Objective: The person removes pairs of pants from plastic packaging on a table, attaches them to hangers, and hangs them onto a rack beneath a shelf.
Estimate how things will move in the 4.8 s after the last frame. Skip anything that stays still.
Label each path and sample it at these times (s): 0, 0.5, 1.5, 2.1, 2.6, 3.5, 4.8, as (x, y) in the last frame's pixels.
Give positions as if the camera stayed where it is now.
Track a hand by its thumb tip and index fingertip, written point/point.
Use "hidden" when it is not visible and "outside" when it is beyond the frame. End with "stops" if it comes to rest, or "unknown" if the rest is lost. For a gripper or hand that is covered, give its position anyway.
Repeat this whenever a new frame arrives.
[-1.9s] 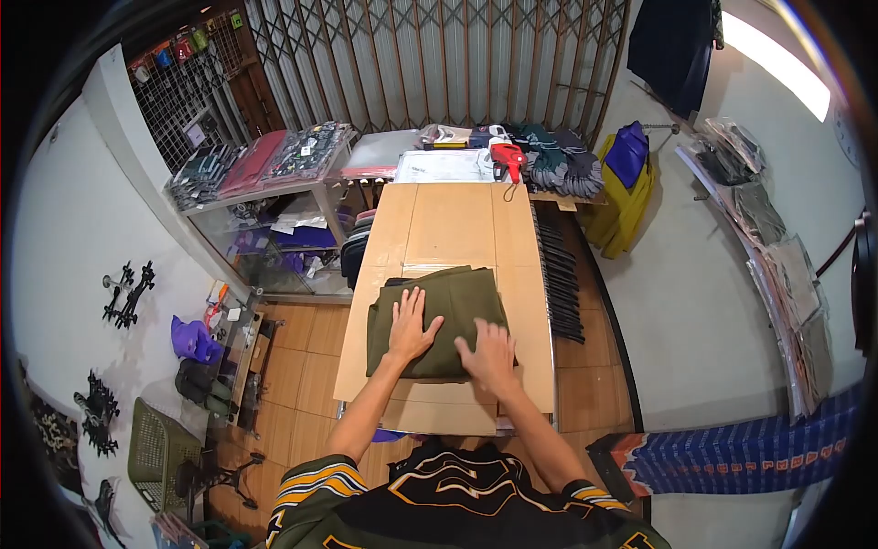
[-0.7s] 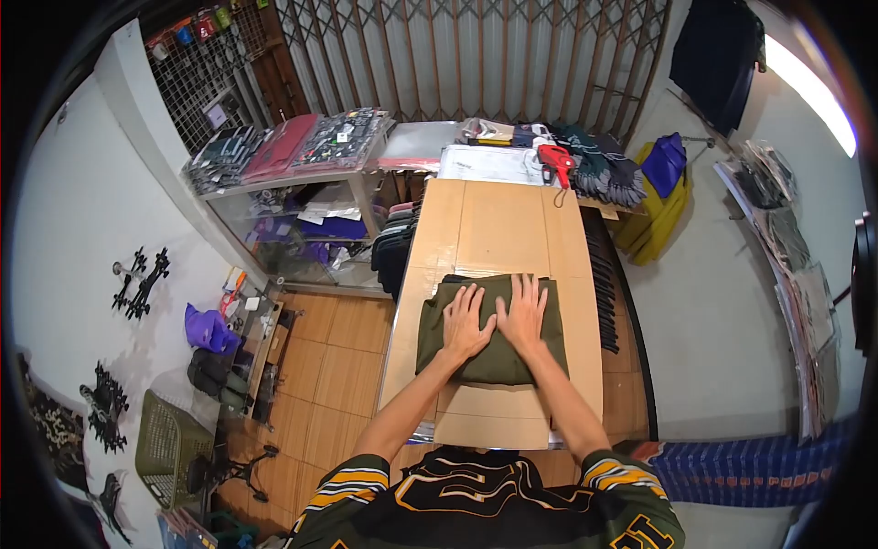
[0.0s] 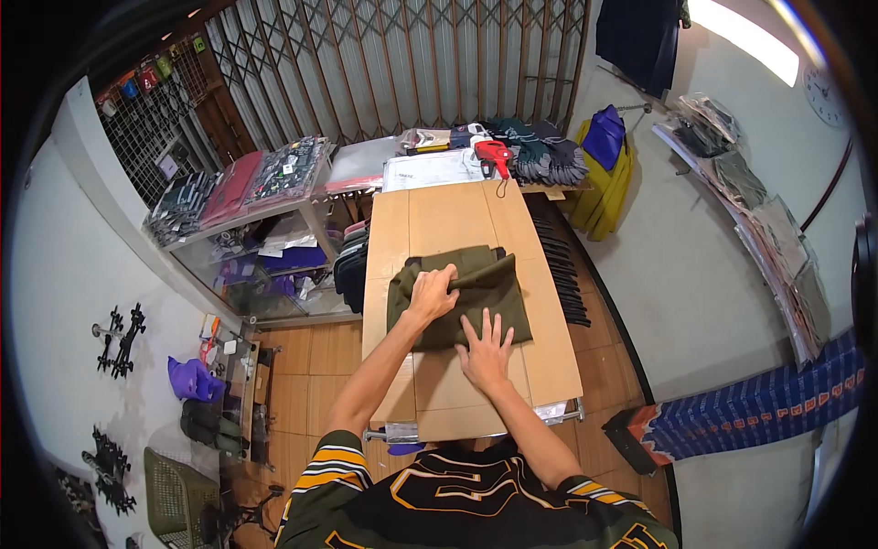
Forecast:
olive green pants: (460, 299) (453, 304) (462, 326) (460, 325) (465, 370) (465, 393) (505, 275)
left hand: (455, 291)/(452, 277) (449, 362)/(451, 345) (442, 266)/(414, 247) (451, 311)/(448, 298) (476, 502)/(477, 496) (477, 540)/(478, 534) outside
right hand: (459, 348)/(466, 317) (514, 377)/(524, 357) (448, 393)/(467, 361) (481, 373)/(489, 356) (516, 486)/(510, 484) (511, 514)/(504, 516) (349, 486)/(351, 485)

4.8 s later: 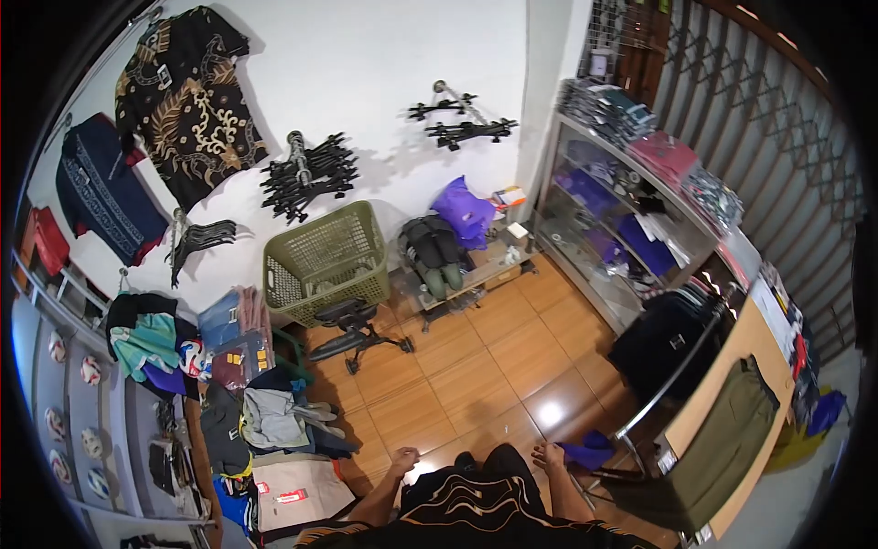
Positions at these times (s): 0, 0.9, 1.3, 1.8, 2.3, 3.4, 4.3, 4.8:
black clip hanger: (473, 137) (473, 137) (473, 137) (469, 139) (476, 139) (622, 332) (682, 505) (726, 480)
left hand: (416, 451)/(419, 450) (457, 230)/(459, 231) (451, 154)/(449, 156) (442, 138)/(445, 149) (448, 138)/(454, 145) (629, 281)/(636, 292) (718, 473)/(710, 485) (723, 434)/(720, 436)
right hand: (544, 445)/(541, 444) (529, 247)/(527, 251) (510, 158)/(508, 161) (496, 128)/(495, 132) (501, 126)/(502, 129) (633, 344)/(629, 347) (684, 520)/(680, 520) (731, 494)/(728, 494)

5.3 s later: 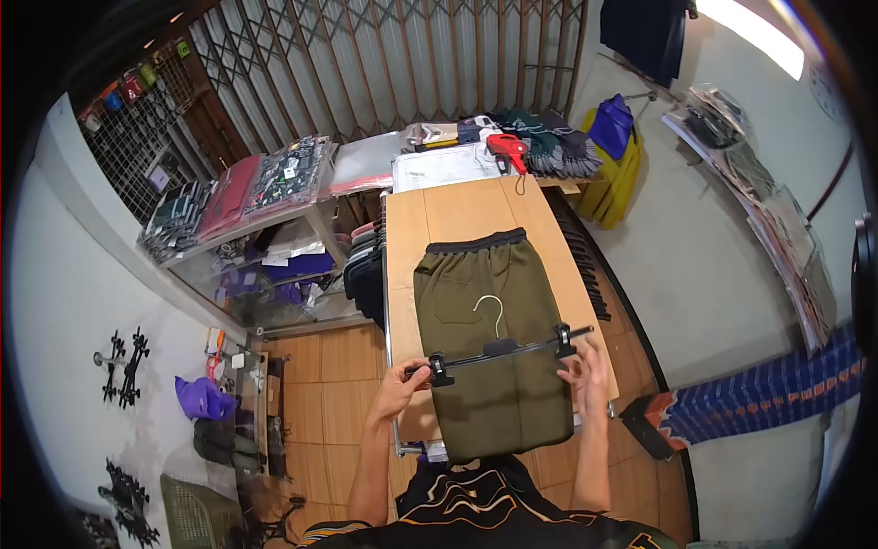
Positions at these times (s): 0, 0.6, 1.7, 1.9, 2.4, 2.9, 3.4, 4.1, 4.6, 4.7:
black clip hanger: (499, 351) (536, 300) (526, 197) (497, 187) (482, 191) (484, 193) (482, 192) (485, 186) (480, 207) (478, 209)
left hand: (428, 368)/(433, 365) (458, 290)/(460, 288) (516, 258)/(502, 236) (518, 259)/(503, 234) (518, 258)/(508, 234) (518, 257)/(514, 236) (519, 255)/(512, 235) (516, 235)/(506, 232) (507, 232)/(496, 224) (506, 232)/(495, 226)
right hand: (586, 348)/(584, 336) (586, 312)/(582, 316) (564, 232)/(560, 229) (536, 215)/(532, 212) (521, 214)/(518, 214) (526, 212)/(524, 213) (524, 212)/(522, 212) (522, 213)/(518, 213) (524, 218)/(523, 218) (524, 218)/(523, 218)

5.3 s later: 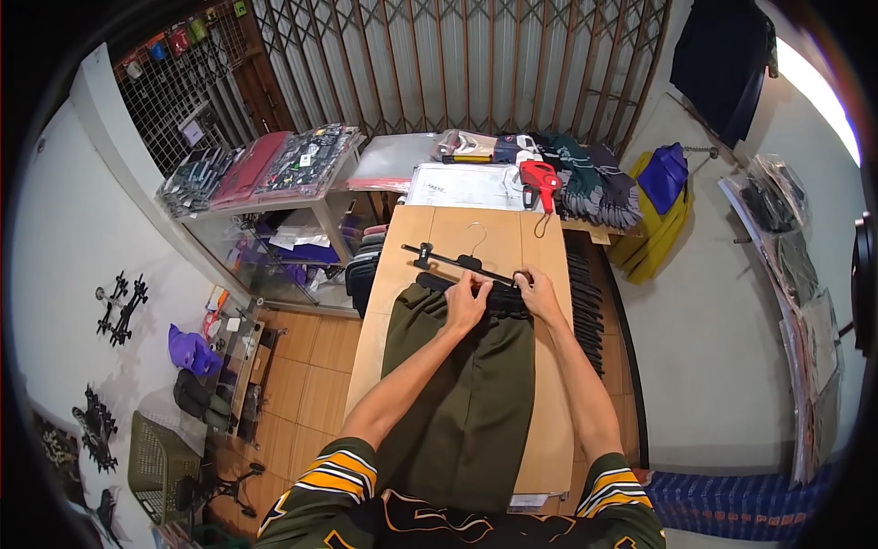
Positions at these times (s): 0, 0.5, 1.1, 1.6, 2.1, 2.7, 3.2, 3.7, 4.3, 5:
olive green pants: (460, 388) (456, 392) (453, 391) (451, 392) (449, 389) (450, 390) (456, 401) (436, 487) outside hidden
black clip hanger: (468, 266) (465, 268) (461, 269) (471, 267) (471, 273) (462, 274) (463, 296) (450, 463) outside hidden
left hand: (488, 284)/(476, 283) (427, 281)/(413, 281) (428, 279)/(423, 280) (419, 278)/(418, 276) (411, 274)/(410, 272) (410, 275)/(408, 273) (399, 302)/(399, 298) (348, 467)/(347, 444) outside unknown
right hand: (517, 274)/(519, 274) (461, 253)/(467, 242) (420, 248)/(427, 256) (426, 241)/(432, 245) (424, 253)/(428, 254) (472, 267)/(488, 248) (514, 316)/(521, 299) (529, 505)/(543, 469) unknown

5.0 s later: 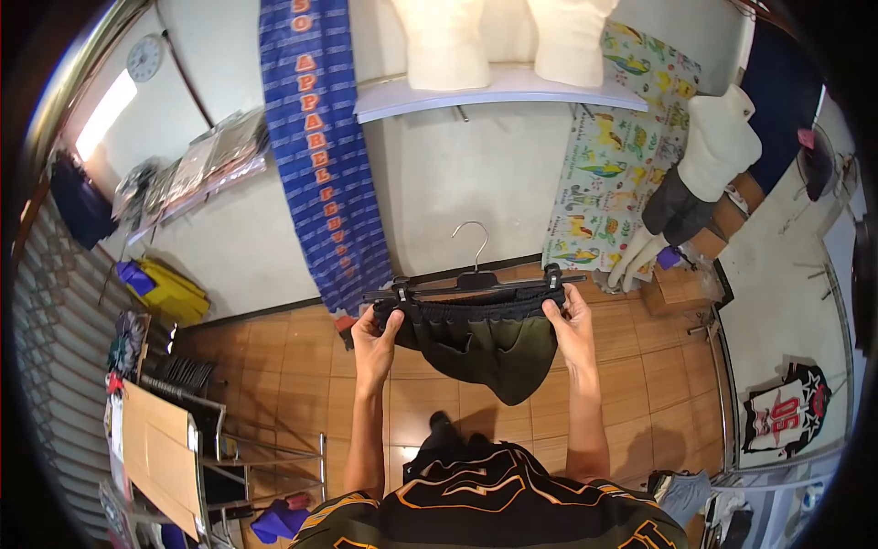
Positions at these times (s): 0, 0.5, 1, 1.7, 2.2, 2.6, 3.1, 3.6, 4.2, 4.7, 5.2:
olive green pants: (480, 343) (501, 268) (486, 220) (474, 186) (469, 190) (467, 197) (458, 190) stops
black clip hanger: (476, 284) (505, 187) (487, 148) (471, 129) (464, 126) (461, 134) (458, 127) stops
left hand: (400, 311)/(401, 308) (450, 204)/(450, 205) (447, 159)/(446, 164) (438, 141)/(435, 146) (432, 137)/(429, 143) (428, 152)/(421, 154) (425, 219)/(424, 222) (409, 435)/(415, 439) (312, 311)/(314, 315) (237, 263)/(237, 264) (203, 171)/(202, 168)
right hand: (544, 300)/(547, 286) (553, 205)/(556, 200) (525, 158)/(527, 161) (503, 129)/(504, 135) (495, 128)/(497, 134) (493, 141)/(495, 142) (510, 198)/(512, 199) (479, 299)/(481, 306) (362, 264)/(363, 266) (269, 187)/(269, 188) (242, 133)/(253, 123)

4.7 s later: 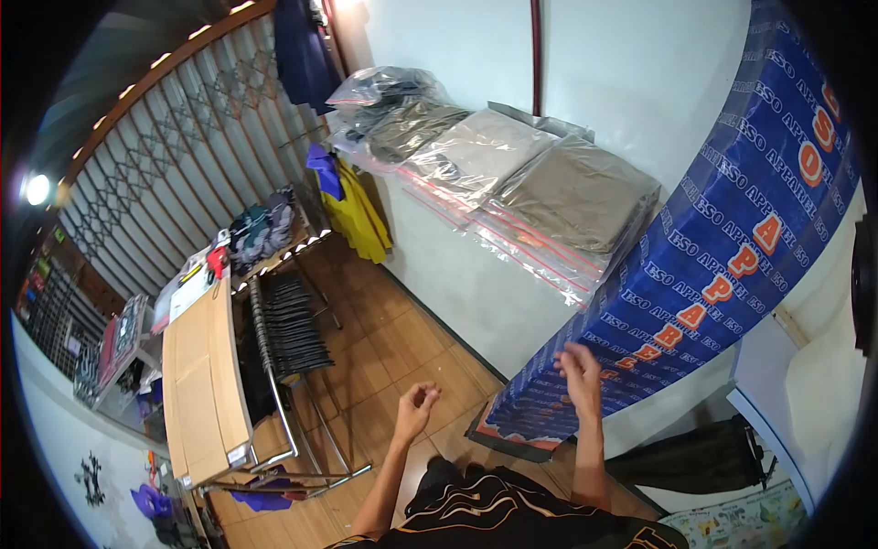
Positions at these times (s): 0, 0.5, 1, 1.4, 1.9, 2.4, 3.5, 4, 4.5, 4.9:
khaki pants in clear plastic bag: (573, 196) (573, 196) (575, 192) (569, 229) (538, 291) (445, 372) (217, 490) (200, 439) (193, 394) (191, 381)
left hand: (435, 392)/(436, 385) (490, 222)/(491, 207) (506, 192)/(507, 169) (509, 216)/(510, 183) (486, 275)/(485, 246) (391, 387)/(378, 349) (199, 510)/(185, 493) (181, 455)/(175, 446) (175, 409)/(174, 404) (175, 395)/(173, 390)
right hand: (566, 355)/(565, 347) (603, 230)/(628, 223) (609, 214)/(633, 198) (604, 254)/(625, 234) (566, 327)/(593, 296) (489, 410)/(499, 364) (222, 488)/(216, 465) (212, 436)/(212, 414) (201, 393)/(203, 378) (197, 381)/(205, 368)

